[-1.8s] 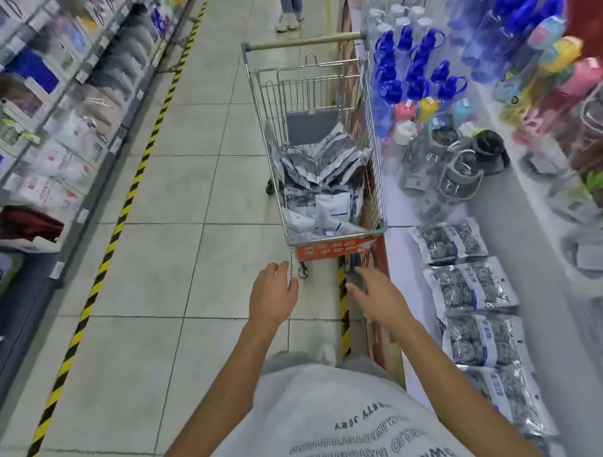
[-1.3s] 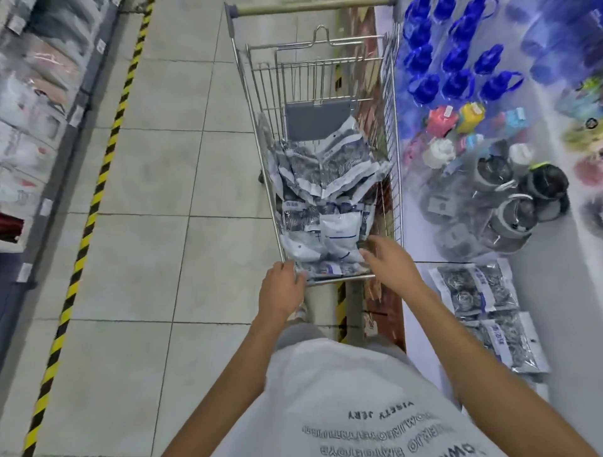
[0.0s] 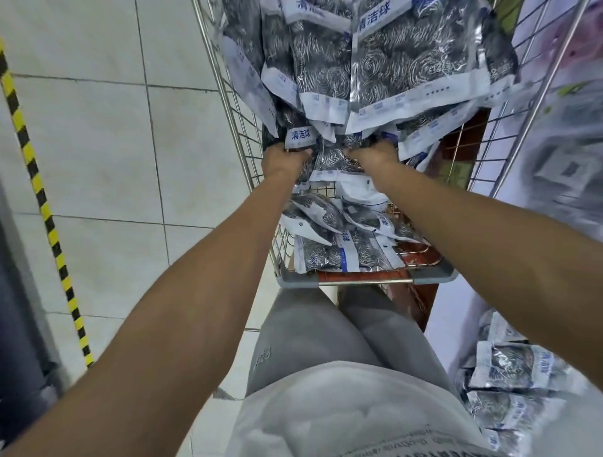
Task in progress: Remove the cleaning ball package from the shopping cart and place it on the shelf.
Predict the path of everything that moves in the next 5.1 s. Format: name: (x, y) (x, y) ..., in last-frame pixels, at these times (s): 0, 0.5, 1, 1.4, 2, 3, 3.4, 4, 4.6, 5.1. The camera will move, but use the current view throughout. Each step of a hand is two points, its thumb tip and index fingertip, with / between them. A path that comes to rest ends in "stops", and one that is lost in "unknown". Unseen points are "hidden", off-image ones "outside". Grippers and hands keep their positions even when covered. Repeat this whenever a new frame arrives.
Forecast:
small cleaning ball package: (300, 141) (303, 167) (306, 243) (340, 318) outside outside outside outside (497, 453) (497, 453)
small cleaning ball package: (337, 158) (343, 169) (377, 215) (423, 294) (459, 428) outside outside outside outside outside
left hand: (311, 152)/(296, 149) (311, 168)/(305, 159) (315, 258)/(314, 233) (333, 350)/(338, 289) outside/(461, 455) outside outside outside outside outside
right hand: (342, 146)/(369, 146) (346, 162)/(371, 160) (394, 270)/(396, 236) (421, 415)/(437, 343) outside outside outside outside outside outside

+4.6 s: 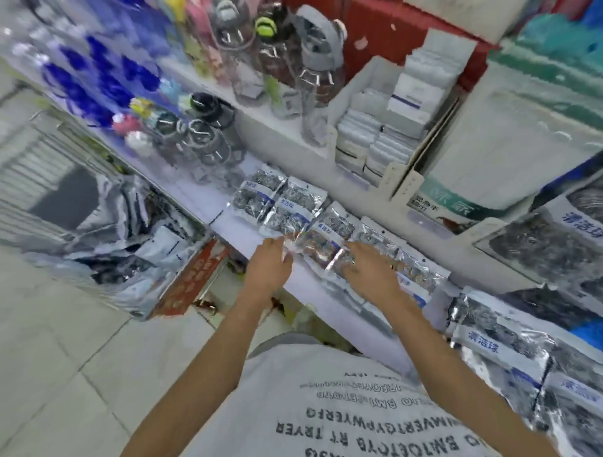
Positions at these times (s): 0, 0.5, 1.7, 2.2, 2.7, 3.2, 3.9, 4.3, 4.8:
large cleaning ball package: (84, 232) (84, 232) (84, 232) (75, 229) (85, 233) (70, 226) outside (17, 270) (140, 310)
large cleaning ball package: (126, 205) (126, 205) (126, 205) (123, 207) (128, 210) (110, 197) (80, 212) (117, 249) (229, 318)
left hand: (289, 252)/(282, 239) (167, 320)/(159, 311) (59, 239)/(62, 246) (80, 230)/(79, 237) (93, 225)/(86, 239) (76, 227)/(70, 234) (9, 249)/(16, 246) (36, 279)/(55, 268) (148, 321)/(159, 303)
right hand: (344, 264)/(346, 244) (225, 285)/(226, 263) (73, 188)/(89, 182) (93, 193)/(112, 184) (100, 202)/(119, 187) (91, 189)/(102, 177) (50, 208)/(92, 191) (93, 252)/(124, 242) (228, 338)/(244, 325)

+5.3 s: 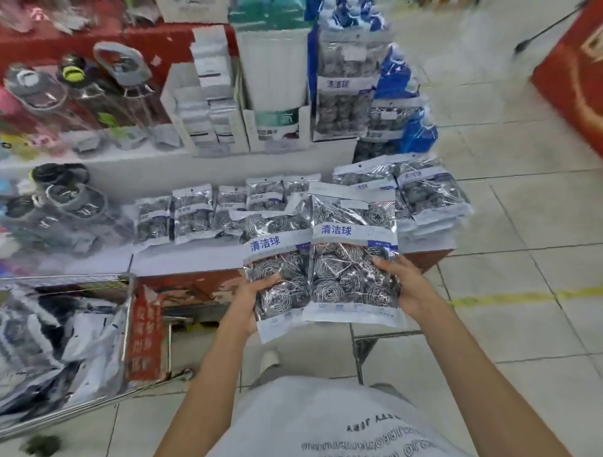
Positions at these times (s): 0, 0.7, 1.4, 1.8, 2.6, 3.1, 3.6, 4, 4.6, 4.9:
large cleaning ball package: (277, 269) (357, 204) (371, 189) (367, 193) (374, 190) (368, 187) stops
large cleaning ball package: (353, 256) (443, 192) (435, 168) (430, 178) (436, 167) (425, 170) stops
left hand: (284, 281)/(271, 271) (367, 201)/(346, 205) (386, 177)/(361, 185) (378, 179)/(353, 180) (374, 176)/(358, 173) (358, 247)/(339, 251) (305, 340)/(283, 352) (228, 361)/(208, 375) (88, 357)/(83, 367) (22, 377)/(15, 391)
right hand: (370, 258)/(376, 251) (457, 191)/(459, 193) (446, 165)/(446, 163) (445, 173)/(450, 170) (433, 164)/(430, 153) (386, 205)/(368, 197) (314, 263)/(302, 257) (238, 286)/(226, 278) (98, 289)/(95, 289) (21, 308)/(26, 301)

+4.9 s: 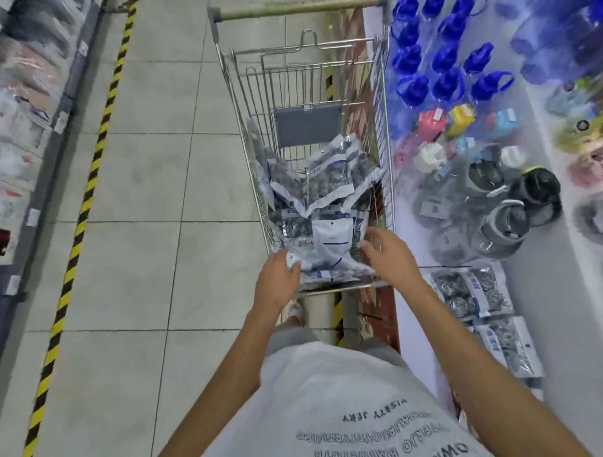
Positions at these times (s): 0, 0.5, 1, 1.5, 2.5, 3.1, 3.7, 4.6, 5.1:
large cleaning ball package: (286, 184) (286, 184) (286, 189) (288, 194) (283, 190) (350, 247) (421, 402) outside outside
large cleaning ball package: (330, 174) (330, 174) (327, 176) (327, 176) (350, 202) (413, 319) outside outside outside
left hand: (296, 261)/(286, 248) (299, 168)/(293, 178) (291, 172)/(289, 171) (298, 185)/(277, 182) (283, 207)/(280, 189) (341, 295)/(339, 264) outside/(420, 449) outside outside
right hand: (362, 240)/(369, 230) (340, 161)/(351, 159) (336, 168)/(350, 166) (329, 174)/(341, 167) (363, 221)/(376, 206) (431, 363)/(448, 351) outside outside outside

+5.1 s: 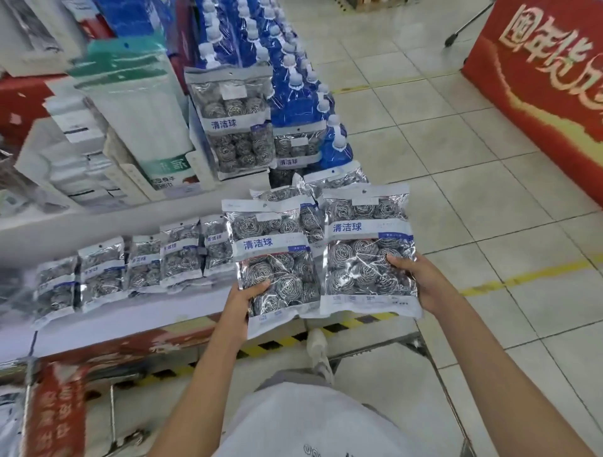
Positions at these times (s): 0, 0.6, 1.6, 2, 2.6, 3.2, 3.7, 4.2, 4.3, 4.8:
large cleaning ball package: (273, 264) (286, 219) (288, 220) (288, 220) (278, 216) stops
large cleaning ball package: (369, 251) (356, 207) (346, 205) (346, 204) (337, 191) (337, 191) hidden hidden hidden hidden
left hand: (274, 281)/(264, 274) (288, 218)/(269, 221) (291, 219)/(262, 215) (288, 224)/(267, 218) (268, 264)/(246, 268) (209, 421)/(190, 441) outside outside outside outside
right hand: (385, 261)/(388, 255) (366, 196)/(373, 193) (360, 191)/(366, 183) (364, 192)/(366, 180) (319, 220)/(307, 210) (215, 334)/(196, 326) (111, 391)/(98, 382) outside outside outside

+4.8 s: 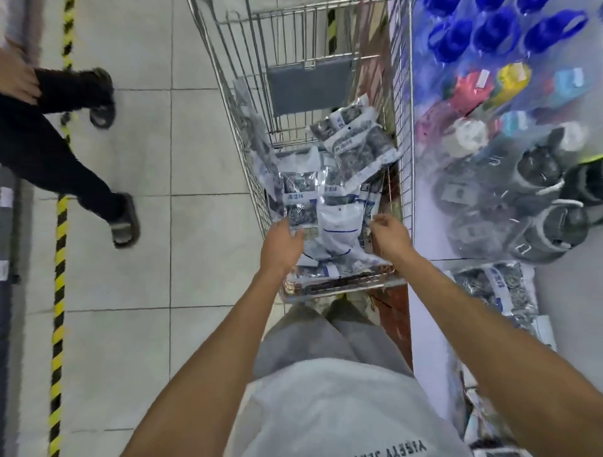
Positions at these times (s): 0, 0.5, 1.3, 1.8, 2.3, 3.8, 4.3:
small cleaning ball package: (300, 195) (300, 195) (308, 203) (307, 201) (306, 213) (496, 360) (522, 309)
small cleaning ball package: hidden (331, 185) (336, 195) (346, 203) (374, 242) outside (548, 376)
left hand: (303, 228)/(290, 220) (303, 207)/(293, 206) (310, 208)/(295, 206) (308, 210)/(304, 206) (310, 227)/(311, 226) (479, 376)/(468, 354) (498, 316)/(500, 298)
right hand: (370, 221)/(372, 220) (353, 193)/(355, 192) (335, 206)/(343, 203) (346, 208)/(351, 203) (376, 247)/(378, 236) (539, 453)/(524, 434) (530, 373)/(529, 374)

